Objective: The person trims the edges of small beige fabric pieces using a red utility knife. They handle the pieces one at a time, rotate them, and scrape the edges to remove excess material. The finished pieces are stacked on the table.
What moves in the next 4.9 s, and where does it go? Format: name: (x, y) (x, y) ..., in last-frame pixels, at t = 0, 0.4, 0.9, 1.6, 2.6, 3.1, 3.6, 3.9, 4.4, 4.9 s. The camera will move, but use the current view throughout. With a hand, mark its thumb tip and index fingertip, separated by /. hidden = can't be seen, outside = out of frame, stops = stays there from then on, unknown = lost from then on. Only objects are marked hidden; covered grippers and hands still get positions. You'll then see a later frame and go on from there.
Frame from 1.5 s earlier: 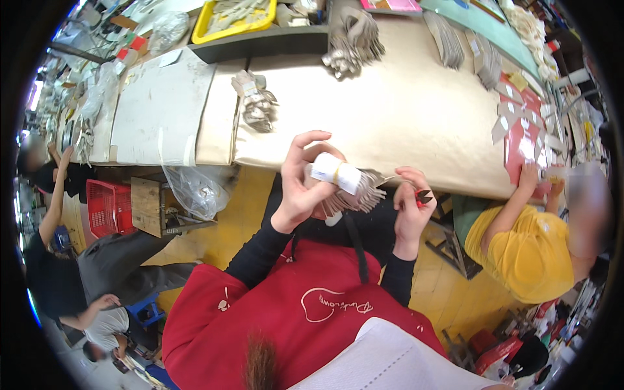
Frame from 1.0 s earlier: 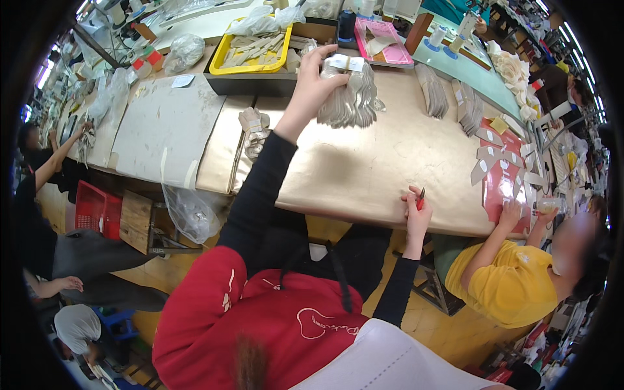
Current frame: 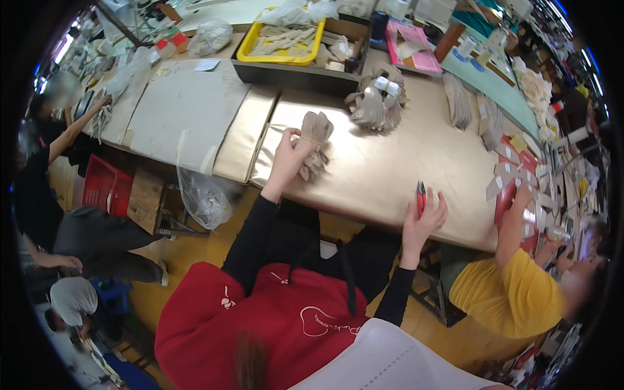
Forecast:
small bundle of beige fabric pieces: (313, 145) (348, 199) (360, 210) (359, 220) (362, 230) (357, 233) (357, 226) (373, 210) (377, 210) (369, 223)
yellow rubber band: (311, 141) hidden hidden hidden hidden (391, 234) (374, 227) hidden hidden hidden
left hand: (316, 144)/(305, 137) (350, 213)/(349, 186) (360, 226)/(353, 201) (362, 233)/(356, 211) (363, 240)/(359, 219) (345, 242)/(365, 237) (333, 227)/(363, 223) (365, 223)/(377, 206) (375, 224)/(379, 191) (362, 241)/(376, 219)
right hand: (422, 203)/(435, 190) (355, 207)/(357, 203) (362, 223)/(365, 223) (374, 232)/(373, 232) (366, 224)/(364, 240) (414, 230)/(399, 240) (384, 233)/(378, 238) (390, 224)/(392, 217) (381, 223)/(384, 221) (425, 235)/(406, 228)

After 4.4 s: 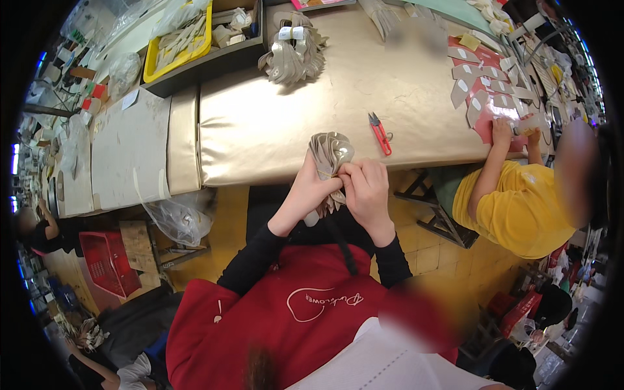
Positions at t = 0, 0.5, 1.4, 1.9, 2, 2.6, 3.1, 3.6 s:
small bundle of beige fabric pieces: (331, 166) (331, 182) (329, 184) (313, 172) (325, 176) (329, 213) (323, 185) (340, 180)
left hand: (339, 180)/(331, 145) (331, 203)/(339, 173) (339, 192)/(341, 179) (325, 184)/(318, 153) (331, 193)/(327, 156) (330, 237)/(345, 207) (333, 193)/(324, 160) (313, 158)/(333, 156)
right hand: (343, 177)/(345, 174) (392, 174)/(370, 173) (342, 204)/(351, 217) (356, 194)/(355, 197) (368, 205)/(353, 200) (424, 156)/(427, 133) (332, 173)/(337, 145) (349, 164)/(351, 146)

